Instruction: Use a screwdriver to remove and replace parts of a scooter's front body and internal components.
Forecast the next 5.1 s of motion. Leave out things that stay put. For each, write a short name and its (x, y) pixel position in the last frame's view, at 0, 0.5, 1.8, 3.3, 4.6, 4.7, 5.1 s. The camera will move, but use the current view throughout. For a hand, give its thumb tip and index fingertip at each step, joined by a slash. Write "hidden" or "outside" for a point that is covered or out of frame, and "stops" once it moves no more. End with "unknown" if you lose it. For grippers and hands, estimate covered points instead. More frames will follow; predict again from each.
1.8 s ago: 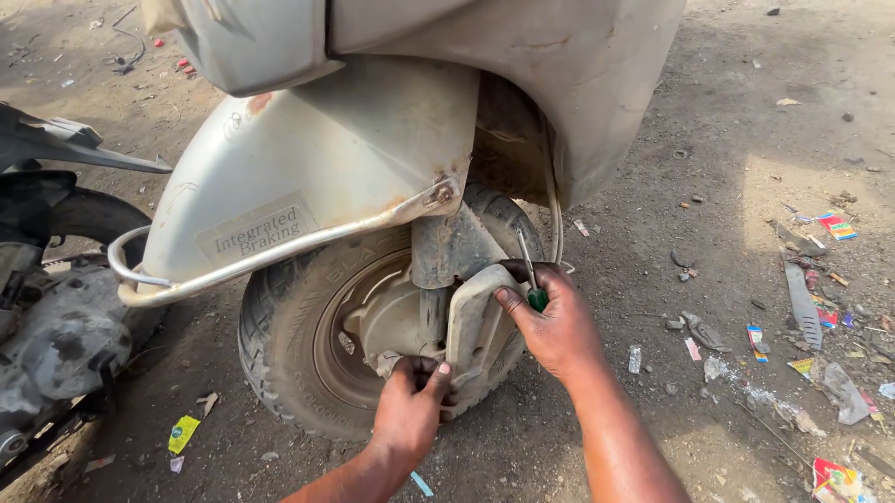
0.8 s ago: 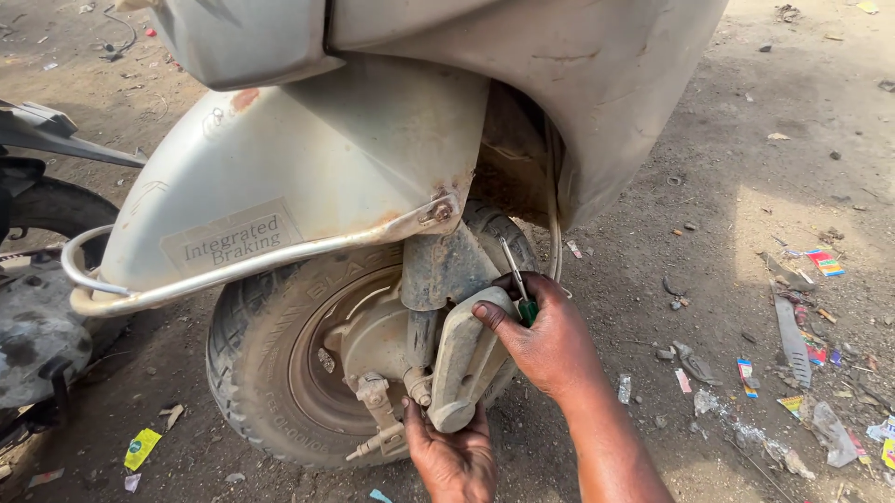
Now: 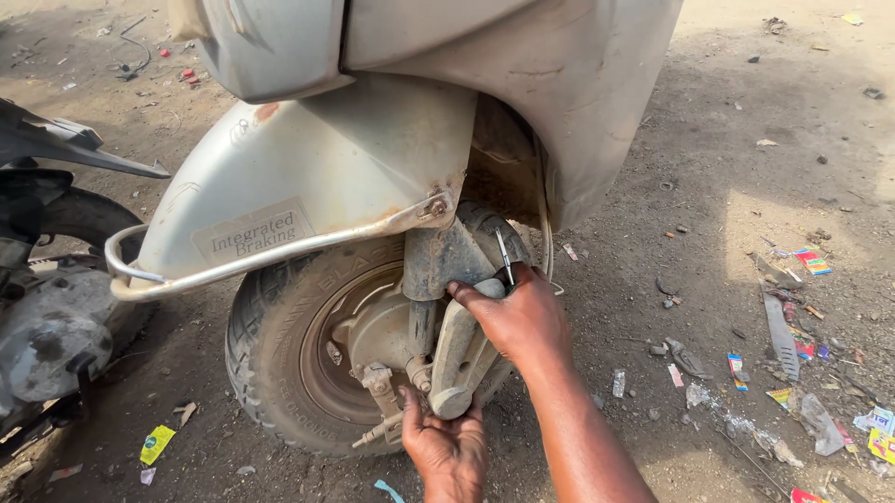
green-handled screwdriver: (512, 285) (539, 284) (559, 328) (564, 386) (567, 379) (561, 385) (554, 382)
gray plastic fork link cover: (466, 352) (478, 348) (482, 369) (493, 360) (491, 363) (492, 363) (482, 365)
left hand: (409, 379)/(424, 361) (415, 362)/(432, 355) (419, 376)/(431, 367) (416, 364)/(437, 362) (414, 373)/(434, 377) (420, 377)/(438, 378) (500, 396)/(503, 379)
right hand: (450, 288)/(501, 277) (491, 275)/(513, 272) (512, 316)/(514, 317) (535, 346)/(539, 355) (537, 355)/(541, 363) (538, 350)/(541, 357) (542, 342)/(531, 358)

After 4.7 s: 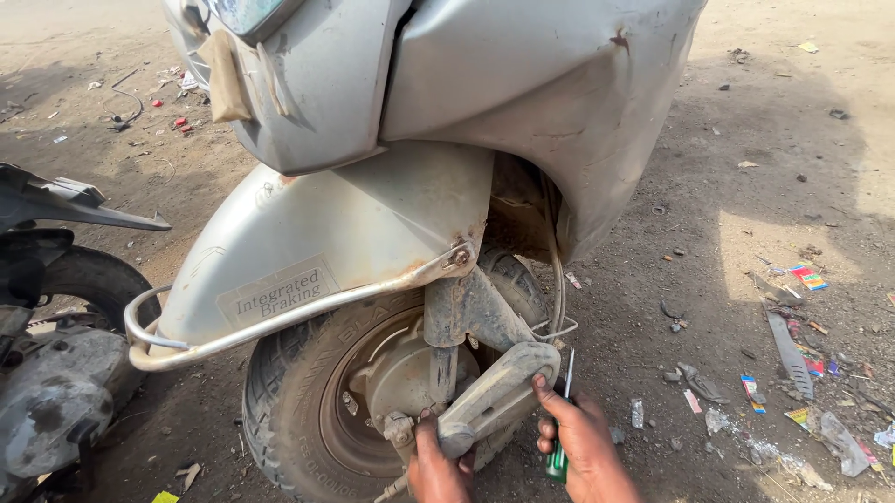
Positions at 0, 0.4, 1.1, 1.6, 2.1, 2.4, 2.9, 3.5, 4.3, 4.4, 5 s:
green-handled screwdriver: (564, 412) (557, 410) (573, 398) (574, 401) (585, 390) (579, 389) (602, 446) (560, 443) (551, 448) stops
gray plastic fork link cover: (496, 397) (487, 400) (490, 404) (495, 406) (493, 406) (494, 405) (501, 399) (526, 386) (530, 383) (528, 388) (530, 393)
left hand: (429, 417)/(445, 416) (506, 429)/(507, 411) (519, 409)/(529, 396) (524, 407)/(540, 396) (530, 402)/(534, 386) (530, 404)/(535, 392) (514, 449)/(495, 456) (512, 418)/(445, 365) (517, 427)/(451, 370) (516, 435)/(456, 381) (500, 432)/(489, 419)
right hand: (539, 380)/(543, 386) (542, 372)/(532, 389) (537, 388)/(542, 404) (539, 394)/(544, 402) (537, 386)/(545, 385) (542, 388)/(550, 386) (602, 453)/(585, 424) (564, 465)/(553, 445) (542, 471)/(539, 443) (544, 472)/(539, 443) (543, 459)/(543, 442)

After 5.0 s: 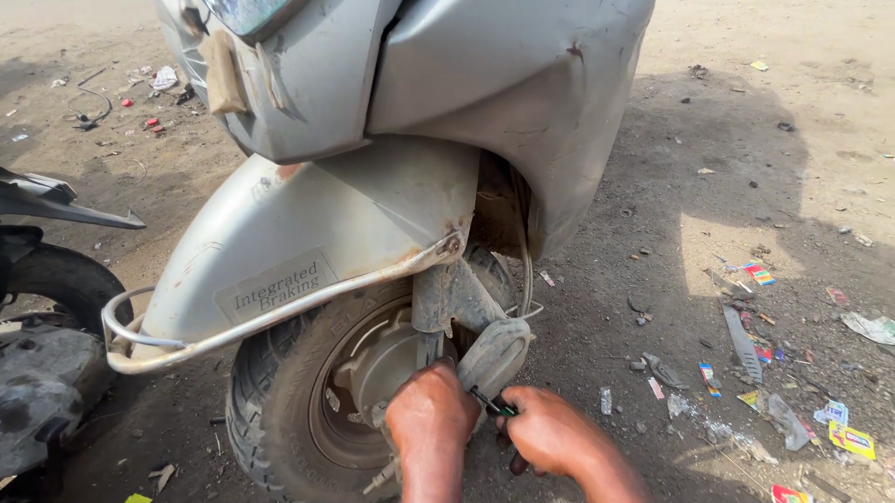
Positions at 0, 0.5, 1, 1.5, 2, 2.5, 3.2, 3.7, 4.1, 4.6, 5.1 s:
green-handled screwdriver: (503, 409) (511, 405) (521, 423) (520, 430) (521, 423) (520, 419) (524, 418) (524, 418) (519, 419) (534, 409) (537, 407)
gray plastic fork link cover: (491, 363) (508, 352) (505, 363) (508, 365) (506, 364) (508, 359) (515, 353) (516, 353) (514, 354) (518, 349) (522, 350)
left hand: (461, 399)/(452, 388) (476, 392)/(464, 369) (466, 399)/(462, 377) (470, 405)/(467, 384) (474, 405)/(467, 382) (476, 396)/(466, 374) (482, 390)/(472, 370) (482, 391)/(471, 371) (482, 392)/(472, 367) (487, 388)/(477, 358) (489, 388)/(482, 357)
right hand: (498, 422)/(502, 409) (515, 415)/(522, 395) (510, 428)/(513, 418) (515, 445)/(526, 427) (501, 439)/(530, 424) (507, 418)/(523, 418) (508, 420)/(510, 414) (509, 422)/(513, 415) (509, 421)/(513, 413) (521, 420)/(524, 406) (528, 412)/(531, 407)

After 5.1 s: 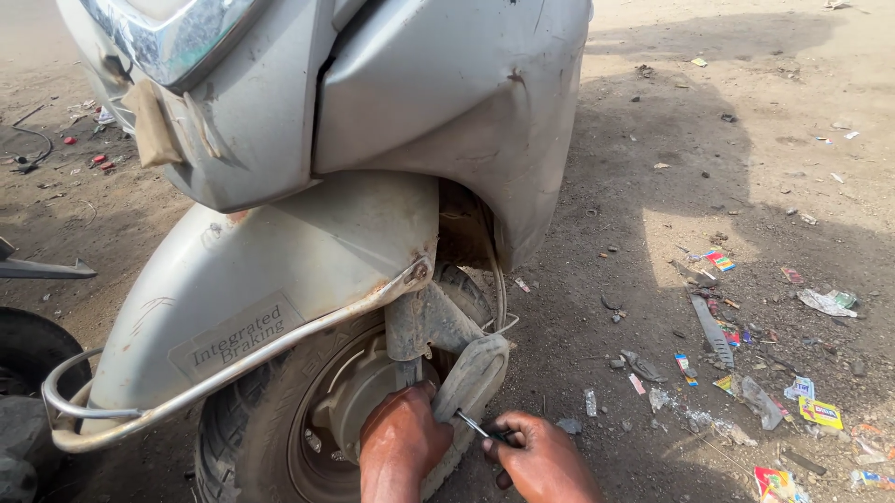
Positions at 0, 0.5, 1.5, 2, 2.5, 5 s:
gray plastic fork link cover: (471, 383) (472, 383) (472, 382) (469, 381) (464, 379) (479, 364)
left hand: (441, 430)/(432, 396) (440, 432)/(435, 400) (440, 430)/(432, 395) (440, 430)/(433, 400) (426, 375)/(393, 365) (465, 372)/(400, 343)
right hand: (486, 447)/(489, 439) (484, 443)/(496, 433) (480, 433)/(482, 447) (478, 445)/(508, 433) (482, 436)/(494, 417) unknown

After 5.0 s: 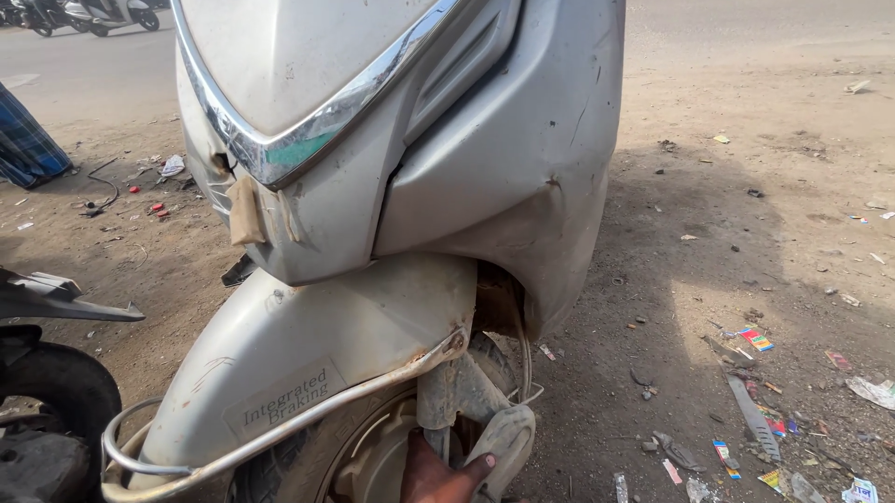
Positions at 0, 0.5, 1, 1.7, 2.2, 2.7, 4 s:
gray plastic fork link cover: (502, 450) (500, 450) (496, 460) (486, 483) stops
left hand: (488, 458)/(424, 419) (478, 484)/(419, 442) (342, 327)/(341, 319) (329, 324)/(349, 301) (331, 314)/(345, 294) (334, 321)/(343, 293) (337, 312)/(351, 287)

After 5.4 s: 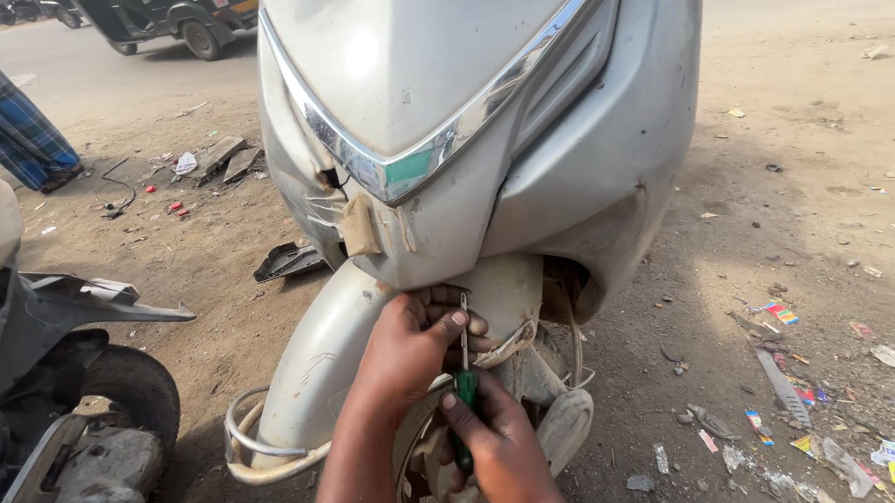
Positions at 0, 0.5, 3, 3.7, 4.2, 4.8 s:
green-handled screwdriver: (466, 380) (537, 205) outside (588, 64) (461, 17) outside
left hand: (449, 305)/(453, 298) (455, 267)/(461, 232) (532, 129)/(467, 105) (423, 21)/outside (414, 61)/(375, 68) (408, 55)/(345, 39)
right hand: (461, 394)/(451, 374) (546, 215)/(552, 126) outside/(637, 17) (584, 48)/(548, 78) outside/(444, 34) outside/(432, 5)

